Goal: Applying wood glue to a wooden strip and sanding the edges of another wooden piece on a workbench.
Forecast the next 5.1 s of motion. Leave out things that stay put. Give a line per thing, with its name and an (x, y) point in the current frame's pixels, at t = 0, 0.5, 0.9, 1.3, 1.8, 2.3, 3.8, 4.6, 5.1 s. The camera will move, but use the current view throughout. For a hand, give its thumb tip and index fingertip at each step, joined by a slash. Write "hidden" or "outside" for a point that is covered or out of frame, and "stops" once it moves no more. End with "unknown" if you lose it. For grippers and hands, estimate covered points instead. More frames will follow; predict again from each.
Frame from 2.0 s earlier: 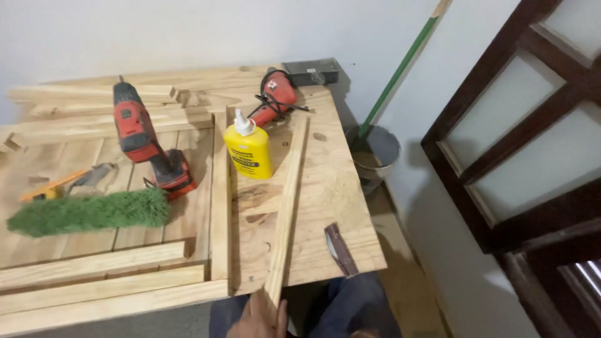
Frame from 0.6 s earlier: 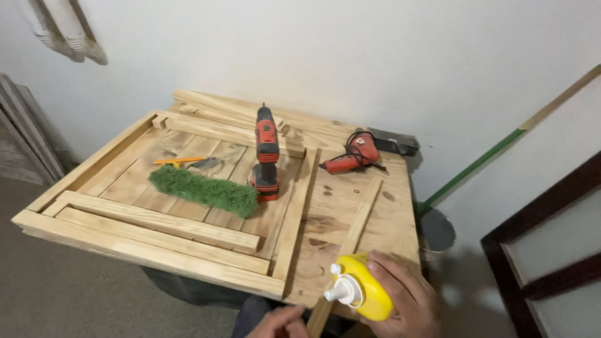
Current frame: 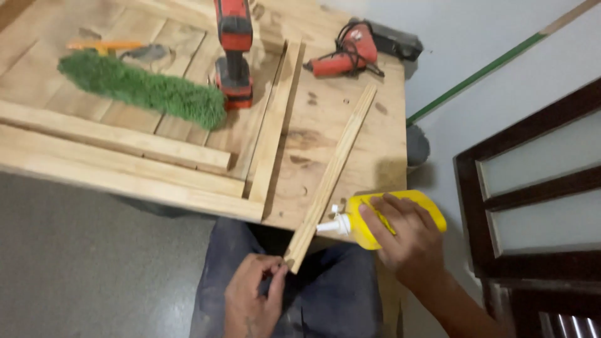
yellow glue bottle: (390, 219) (372, 211) (373, 259) (382, 296) (373, 245) (371, 242) (370, 249) (374, 226) (376, 226)
long pine wood strip: (333, 175) (316, 164) (325, 165) (337, 165) (319, 165) (311, 164) (306, 163) stops
left hand: (283, 264)/(281, 262) (300, 271)/(283, 248) (306, 269)/(288, 236) (305, 265)/(291, 230) (304, 273)/(286, 242) (300, 272)/(286, 249) (297, 268)/(287, 247) stops
right hand: (392, 220)/(366, 208) (355, 212)/(342, 206) (356, 270)/(373, 233) (363, 310)/(388, 272) (350, 248)/(342, 239) (348, 247)/(336, 240) (358, 247)/(342, 237) (361, 226)/(337, 216) (358, 223)/(337, 216)

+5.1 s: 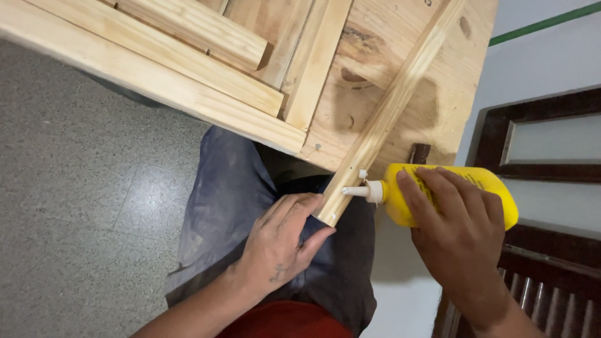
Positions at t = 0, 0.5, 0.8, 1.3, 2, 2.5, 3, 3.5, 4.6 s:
yellow glue bottle: (443, 196) (450, 195) (445, 194) (449, 189) (447, 179) (446, 179) (457, 180) (465, 179) (473, 156)
right hand: (425, 188)/(403, 176) (419, 183)/(401, 179) (437, 192)/(410, 174) (434, 182)/(410, 169) (441, 187)/(414, 156) (434, 185)/(419, 156) (451, 181)/(429, 156) (449, 167)/(429, 157) (462, 162)/(451, 127)

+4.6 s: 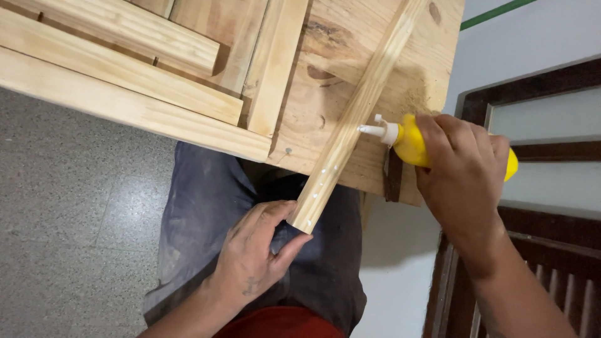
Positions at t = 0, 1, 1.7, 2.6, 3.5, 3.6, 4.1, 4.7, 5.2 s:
yellow glue bottle: (447, 147) (479, 8) (440, 49) (440, 49) (440, 49) (440, 49) (440, 49) hidden hidden
long pine wood strip: (364, 99) (373, 95) (389, 99) (406, 100) (406, 98) (406, 98) (416, 100) (415, 103) (419, 105)
left hand: (310, 236)/(294, 206) (319, 244)/(297, 203) (359, 233)/(330, 160) (357, 184)/(335, 110) (381, 139)/(430, 69) (376, 135)/(435, 72) (372, 128)/(433, 85) (383, 123)/(450, 82) (376, 125)/(449, 90)
right hand: (435, 156)/(421, 120) outside (380, 150)/(374, 129) (397, 157)/(393, 141) (390, 162)/(377, 154) (388, 163)/(378, 157) (397, 160)/(386, 175) (396, 166)/(383, 174) (402, 165)/(389, 176)

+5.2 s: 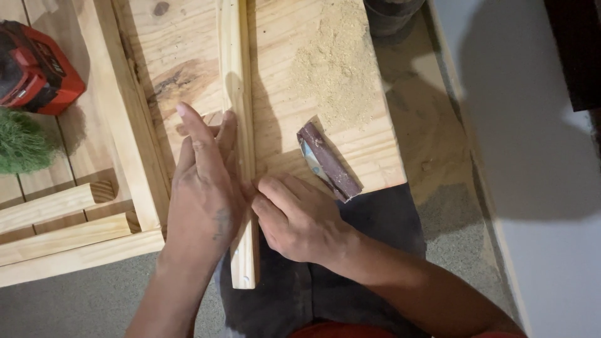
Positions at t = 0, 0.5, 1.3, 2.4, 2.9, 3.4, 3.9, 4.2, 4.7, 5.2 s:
long pine wood strip: (239, 115) (242, 112) (239, 117) (230, 129) (230, 131) (230, 134) (227, 134) stops
left hand: (236, 154)/(184, 120) (240, 161)/(204, 110) (201, 170)/(171, 121) (212, 262)/(139, 253) (211, 282)/(124, 282) (220, 294)/(155, 287) (194, 292)/(131, 258) (213, 293)/(136, 274) (209, 308)/(130, 313) (224, 308)/(156, 320)
right hand: (265, 192)/(269, 207) (262, 191)/(262, 201) (257, 197)/(245, 187) (275, 190)/(237, 185) stops

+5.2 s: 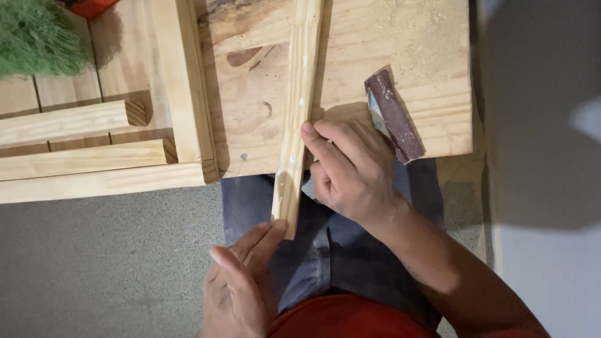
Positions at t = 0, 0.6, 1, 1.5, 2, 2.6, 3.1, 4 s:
long pine wood strip: (302, 64) (300, 65) (303, 46) stops
left hand: (267, 254)/(217, 248) (247, 244)/(187, 198) (235, 94)/outside (290, 9)/outside (305, 11)/outside outside outside outside
right hand: (337, 138)/(305, 122) (333, 139)/(303, 122) (332, 143)/(307, 123) (327, 137)/(310, 113) (325, 134)/(315, 106) (325, 134)/(315, 112) (324, 137)/(317, 108) (327, 139)/(319, 119)

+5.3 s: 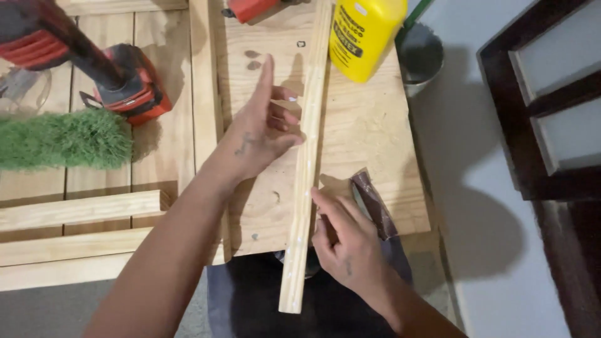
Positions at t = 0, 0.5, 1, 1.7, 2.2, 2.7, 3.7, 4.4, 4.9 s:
left hand: (302, 140)/(266, 52) (298, 141)/(276, 55) (288, 108)/(251, 49) (271, 102)/(244, 51) (269, 100)/(238, 47) (267, 98)/(234, 45) (258, 98)/(238, 43) (258, 97)/(251, 64) (267, 92)/(262, 103)
right hand: (322, 217)/(315, 189) (399, 161)/(394, 154) (377, 138)/(366, 139) (315, 108)/(317, 108) (307, 103)/(305, 104) (305, 137)/(308, 137) (303, 160)/(303, 165) (295, 195)/(299, 196) (292, 206)/(295, 215)

